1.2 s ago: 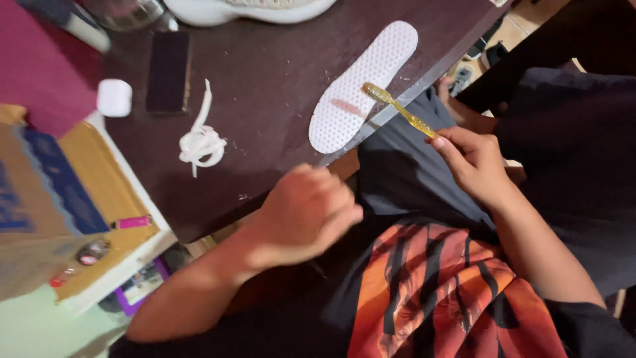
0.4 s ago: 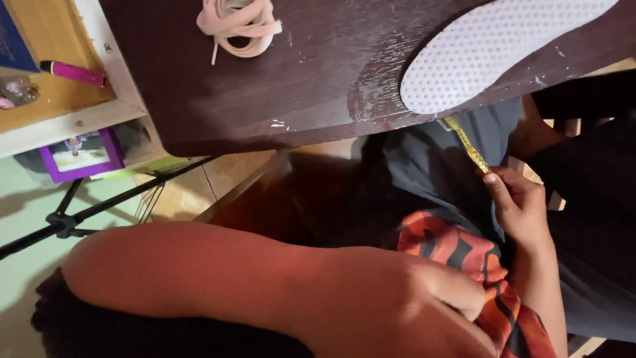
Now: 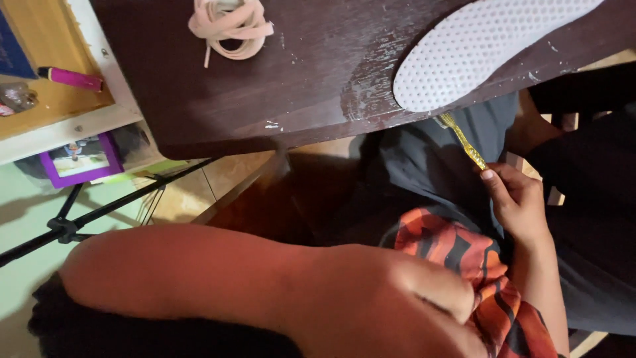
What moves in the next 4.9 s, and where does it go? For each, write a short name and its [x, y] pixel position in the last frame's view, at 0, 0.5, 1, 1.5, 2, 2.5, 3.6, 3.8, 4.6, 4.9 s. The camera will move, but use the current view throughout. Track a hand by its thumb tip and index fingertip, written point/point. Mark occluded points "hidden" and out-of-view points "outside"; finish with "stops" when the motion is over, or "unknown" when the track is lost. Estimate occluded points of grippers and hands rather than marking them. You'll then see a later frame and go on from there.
yellow toothbrush: [469, 149] [475, 149] [519, 165] [497, 133] [503, 110] [466, 129] [509, 131] [502, 122] [465, 107] [485, 117]
white shoe insole: [497, 35] [497, 35] [497, 35] [497, 35] [497, 35] [497, 35] [469, 45] [468, 44] [449, 31] [459, 41]
left hand: outside/[414, 357] outside [410, 202]/[454, 155] [397, 205]/[435, 153] [391, 201]/[422, 148] [397, 212]/[429, 157] [397, 173]/[423, 106] [396, 168]/[423, 107] [382, 172]/[419, 106] [384, 179]/[422, 112]
right hand: [486, 172]/[478, 172] [492, 174]/[485, 174] [545, 203]/[549, 188] [509, 161]/[504, 144] [529, 147]/[524, 134] [496, 159]/[486, 156] [547, 166]/[528, 163] [535, 158]/[520, 160] [494, 145]/[491, 141] [520, 158]/[512, 148]

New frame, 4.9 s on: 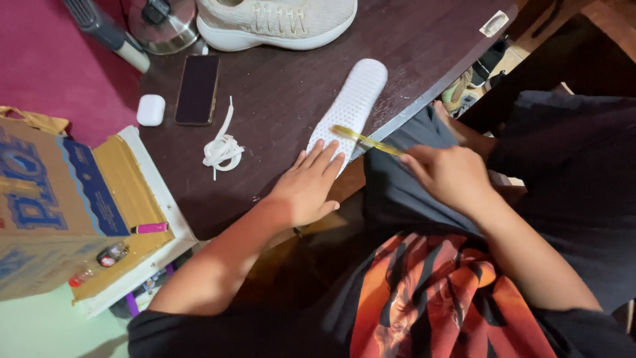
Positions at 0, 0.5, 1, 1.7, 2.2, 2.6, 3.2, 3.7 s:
yellow toothbrush: [378, 145] [380, 148] [409, 161] [398, 158] [383, 155] [353, 128] [389, 132] [395, 131]
white shoe insole: [348, 114] [364, 118] [365, 120] [361, 114] [344, 116] [353, 113] stops
left hand: [335, 207]/[340, 157] [341, 210]/[348, 168] [346, 208]/[351, 164] [347, 205]/[348, 162] [351, 202]/[337, 161] [339, 186]/[339, 143] [342, 177]/[343, 146] [343, 184]/[341, 146]
right hand: [410, 159]/[411, 157] [407, 165]/[412, 161] [441, 178]/[441, 178] [428, 173]/[429, 171] [413, 174]/[415, 171] [377, 148]/[389, 148] [410, 149]/[413, 146] [420, 142]/[420, 145]

